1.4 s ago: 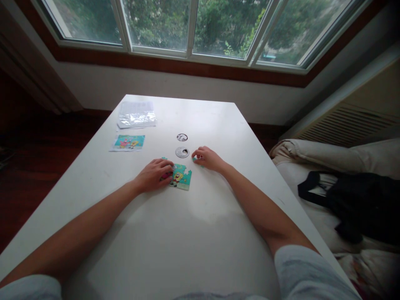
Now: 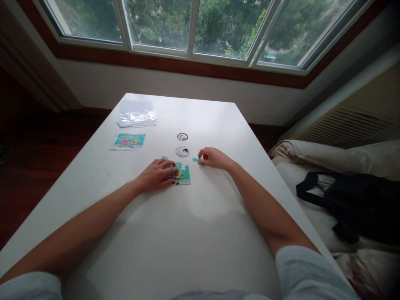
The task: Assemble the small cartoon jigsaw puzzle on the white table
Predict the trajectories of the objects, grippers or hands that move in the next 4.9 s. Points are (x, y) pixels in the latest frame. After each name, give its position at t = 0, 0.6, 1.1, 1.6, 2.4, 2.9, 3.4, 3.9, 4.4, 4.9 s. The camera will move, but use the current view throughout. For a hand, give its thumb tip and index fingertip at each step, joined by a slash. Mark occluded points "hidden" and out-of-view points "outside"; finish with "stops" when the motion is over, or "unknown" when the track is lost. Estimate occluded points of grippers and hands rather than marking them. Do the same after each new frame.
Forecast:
small teal puzzle piece: (164, 157) (164, 157) (164, 157) (164, 157) (164, 157) (153, 156) stops
small teal puzzle piece: (199, 161) (191, 162) (188, 166) (188, 165) hidden hidden hidden hidden hidden hidden
left hand: (174, 180)/(179, 172) (177, 185)/(184, 175) (177, 188)/(185, 178) (178, 189)/(186, 179) (161, 159)/(166, 157) (151, 156)/(152, 156) stops
right hand: (201, 163)/(201, 159) (193, 162)/(194, 161) (190, 165)/(190, 164) (190, 165)/(190, 165) (194, 156)/(193, 157) (194, 156)/(193, 157) (195, 156)/(193, 156) (201, 156)/(197, 155) (205, 166)/(203, 161) (204, 164)/(202, 162)

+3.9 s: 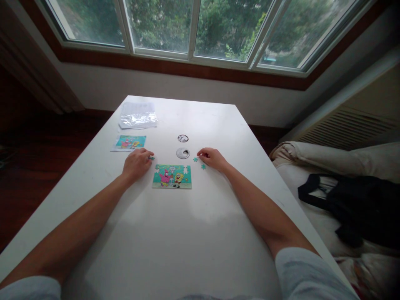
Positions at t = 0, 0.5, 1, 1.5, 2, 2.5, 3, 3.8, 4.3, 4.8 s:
small teal puzzle piece: (196, 159) (196, 159) (196, 159) (194, 160) (193, 162) (193, 162) (192, 160) (181, 162) (165, 163) (164, 163)
small teal puzzle piece: (204, 167) (203, 166) (202, 163) hidden hidden hidden hidden hidden (195, 160) (195, 160)
left hand: (150, 159)/(154, 157) (151, 159)/(152, 159) (151, 160)/(152, 159) (157, 160)/(159, 158) (157, 159)/(160, 158) (152, 157)/(154, 156) (167, 172)/(167, 174) (168, 195)/(175, 183) (174, 195)/(177, 178) (174, 195)/(177, 179)
right hand: (202, 157)/(198, 157) (206, 167)/(203, 162) (204, 166)/(202, 164) (196, 161)/(196, 159) (195, 162)/(193, 161) (193, 163)/(192, 161) (193, 162)/(192, 161) (184, 163)/(185, 163) (166, 163)/(166, 163) (166, 163)/(165, 163)

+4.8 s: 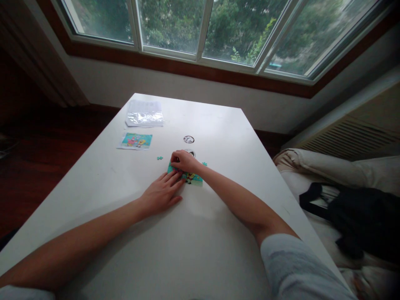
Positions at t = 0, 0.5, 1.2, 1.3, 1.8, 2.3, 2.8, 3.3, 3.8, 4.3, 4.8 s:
partly assembled cartoon jigsaw puzzle: (184, 173) (184, 172) (183, 172) (183, 172) (178, 172) (178, 173) (178, 173) (178, 173) (178, 173) (178, 173) (175, 176)
small teal puzzle piece: (204, 163) (204, 163) (202, 162) (202, 162) (203, 165) (206, 164) (199, 168) (192, 168) (192, 168) (192, 168) hidden
left hand: (181, 197)/(185, 180) (175, 184)/(181, 176) (174, 180)/(178, 168) (174, 179)/(178, 168) (173, 175)/(173, 169) (175, 184)/(181, 173) (177, 192)/(187, 179) (177, 190)/(186, 179) (177, 190)/(186, 179) (177, 189)/(186, 180) (159, 162)/(160, 158)
right hand: (174, 164)/(173, 164) (175, 162)/(172, 164) (205, 163)/(200, 161) (205, 164)/(200, 162) (207, 167)/(202, 164) (207, 166)/(205, 165) (200, 169)/(200, 169) (192, 169)/(192, 168) (192, 169)/(192, 170) (196, 170)/(192, 170) (193, 172)/(190, 172)

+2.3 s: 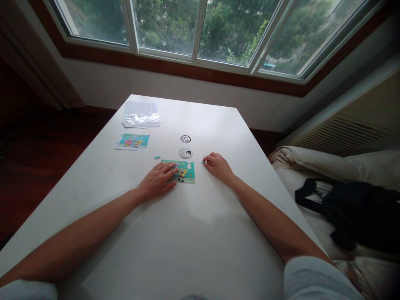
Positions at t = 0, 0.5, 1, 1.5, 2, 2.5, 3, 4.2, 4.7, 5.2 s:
partly assembled cartoon jigsaw puzzle: (177, 172) (177, 172) (176, 171) (177, 171) (176, 171) (174, 175) (171, 187) (172, 188) (171, 186) (174, 176)
small teal puzzle piece: (157, 157) (157, 157) (157, 157) (157, 157) (157, 157) (159, 158) (171, 162) (171, 163) (183, 158) (189, 161)
small teal puzzle piece: (204, 162) (197, 166) (190, 165) (190, 166) (190, 166) hidden hidden hidden hidden hidden
left hand: (174, 182)/(180, 172) (177, 190)/(185, 176) (176, 188)/(185, 177) (176, 188)/(184, 177) (176, 187)/(184, 178) (158, 161)/(159, 157) (165, 167)/(165, 164) (167, 171)/(163, 170) (173, 186)/(172, 180) (174, 179)/(178, 174)
right hand: (205, 164)/(203, 163) (198, 167)/(198, 166) (190, 167)/(190, 166) (191, 167)/(190, 168) (194, 168)/(191, 168) (192, 170)/(189, 170) (186, 171)/(183, 170) (173, 164)/(173, 163) (187, 161)/(182, 159) (189, 161)/(188, 160)

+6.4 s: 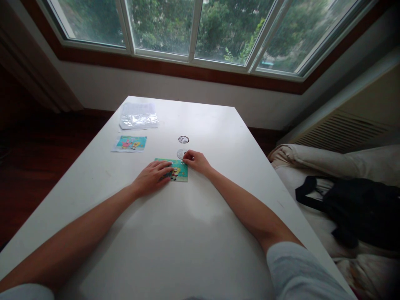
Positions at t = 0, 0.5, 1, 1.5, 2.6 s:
partly assembled cartoon jigsaw puzzle: (171, 170) (171, 170) (170, 170) (170, 170) (182, 177)
left hand: (170, 178)/(175, 170) (170, 178)/(176, 170) (170, 178)/(175, 170) (164, 170)/(165, 162) (180, 185)/(179, 168)
right hand: (184, 161)/(185, 160) (185, 161)/(185, 161) (185, 159)/(185, 160) (175, 171)/(174, 162) (184, 187)/(186, 168)

